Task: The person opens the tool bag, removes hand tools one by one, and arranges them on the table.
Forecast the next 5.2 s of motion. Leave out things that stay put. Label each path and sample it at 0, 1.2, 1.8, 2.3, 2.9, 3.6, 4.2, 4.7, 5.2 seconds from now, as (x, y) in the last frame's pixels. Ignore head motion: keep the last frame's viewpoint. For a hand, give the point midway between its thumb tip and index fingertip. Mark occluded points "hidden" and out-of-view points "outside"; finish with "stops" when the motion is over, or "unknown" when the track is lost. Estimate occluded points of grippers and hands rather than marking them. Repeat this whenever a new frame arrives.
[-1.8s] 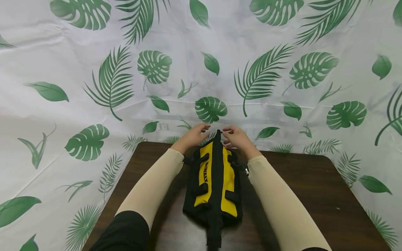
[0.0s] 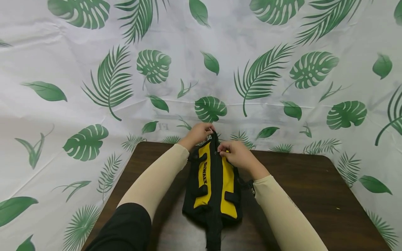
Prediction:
left hand: (216, 132) (214, 131) (214, 131) (215, 133) (213, 161) (197, 167) (191, 163) (182, 159) (189, 157)
right hand: (221, 153) (222, 208) (222, 238) (217, 218) (221, 186) (238, 171) (248, 168) (256, 165) (244, 164)

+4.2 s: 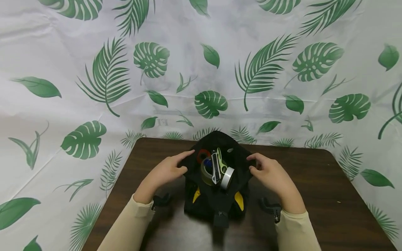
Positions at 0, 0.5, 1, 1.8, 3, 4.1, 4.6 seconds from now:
silver and black utility knife: (215, 167) (215, 167) (215, 167) (215, 167) (214, 165) (214, 157) (218, 152)
left hand: (192, 159) (182, 155) (189, 153) (193, 156) stops
right hand: (250, 163) (258, 161) (246, 160) (218, 149) (216, 160) (214, 154) (220, 148)

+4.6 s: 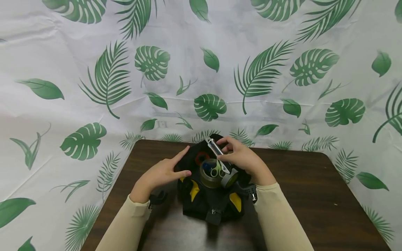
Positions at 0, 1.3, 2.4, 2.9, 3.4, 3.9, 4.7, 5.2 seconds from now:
silver and black utility knife: (217, 154) (269, 154) (263, 164) stops
right hand: (219, 150) (272, 153) (264, 167) (266, 167) (269, 166) (273, 155) (261, 153) (246, 146)

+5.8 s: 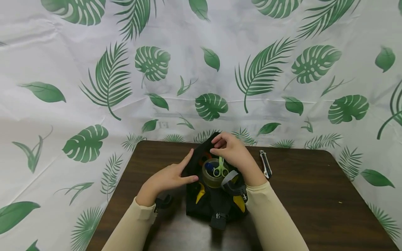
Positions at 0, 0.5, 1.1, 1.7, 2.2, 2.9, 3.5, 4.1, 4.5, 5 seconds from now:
blue and white glue stick: (210, 167) (210, 167) (209, 167) (209, 164) (215, 162) (254, 152) (288, 157) (287, 155) (281, 159) (276, 164)
right hand: (214, 147) (208, 160) (209, 167) (211, 164) (215, 153) (255, 142) (290, 144) (289, 153) (283, 160) (278, 164)

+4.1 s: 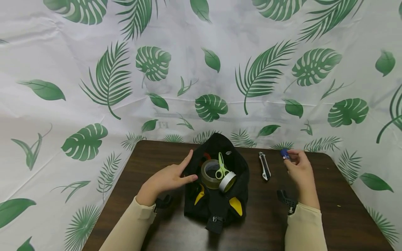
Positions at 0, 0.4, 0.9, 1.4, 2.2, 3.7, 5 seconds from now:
blue and white glue stick: (286, 157) (280, 162) (275, 166) stops
right hand: (288, 155) (282, 162) (278, 166) (277, 167) (282, 159) (218, 150) (218, 162)

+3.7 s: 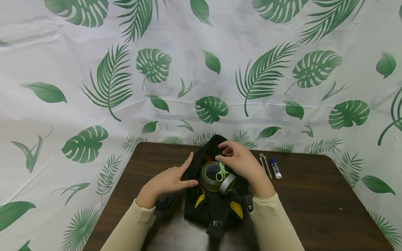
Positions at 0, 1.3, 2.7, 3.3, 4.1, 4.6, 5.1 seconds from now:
light green scissors: (222, 171) (221, 169) (219, 164) (223, 156) (242, 159) (289, 151) (299, 169)
right hand: (219, 152) (219, 164) (220, 165) (224, 157) (246, 158) (293, 151) (303, 171)

